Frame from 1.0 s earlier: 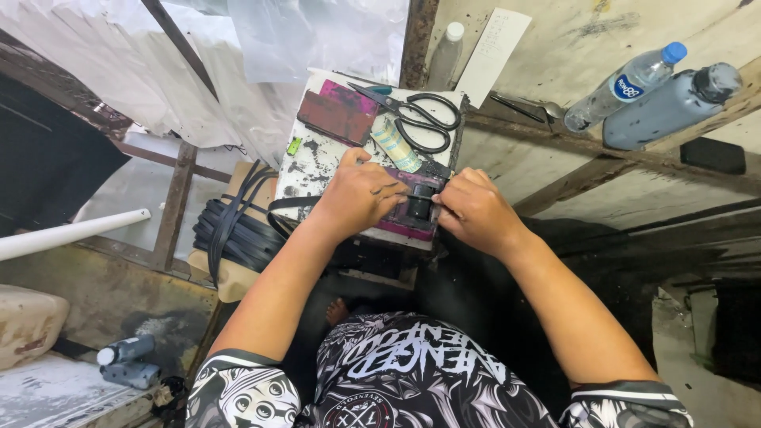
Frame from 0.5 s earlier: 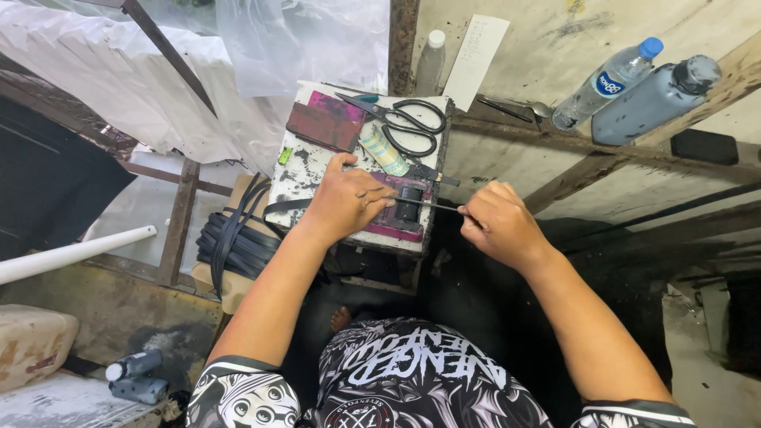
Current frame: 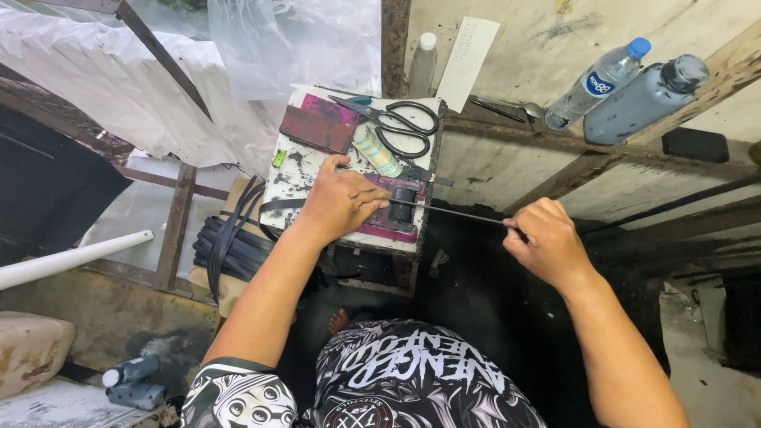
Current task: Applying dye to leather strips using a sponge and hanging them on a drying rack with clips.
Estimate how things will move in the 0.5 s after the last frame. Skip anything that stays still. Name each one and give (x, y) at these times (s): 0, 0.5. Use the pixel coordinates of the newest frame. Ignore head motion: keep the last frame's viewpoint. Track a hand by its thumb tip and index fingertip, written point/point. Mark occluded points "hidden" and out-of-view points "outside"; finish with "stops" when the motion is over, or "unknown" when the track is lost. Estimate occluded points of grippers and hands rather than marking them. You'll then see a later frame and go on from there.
black leather strip: (414, 204) (430, 211)
right hand: (509, 222)/(514, 231) (581, 249)/(582, 255)

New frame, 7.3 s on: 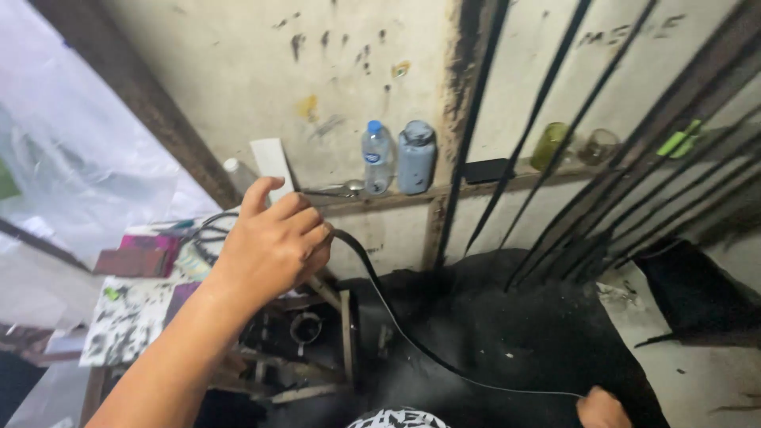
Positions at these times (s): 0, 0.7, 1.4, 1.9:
black leather strip: (416, 345) (540, 361) (570, 422) outside
left hand: (334, 237)/(315, 240) (561, 285)/(548, 274) (617, 339)/(592, 325) outside

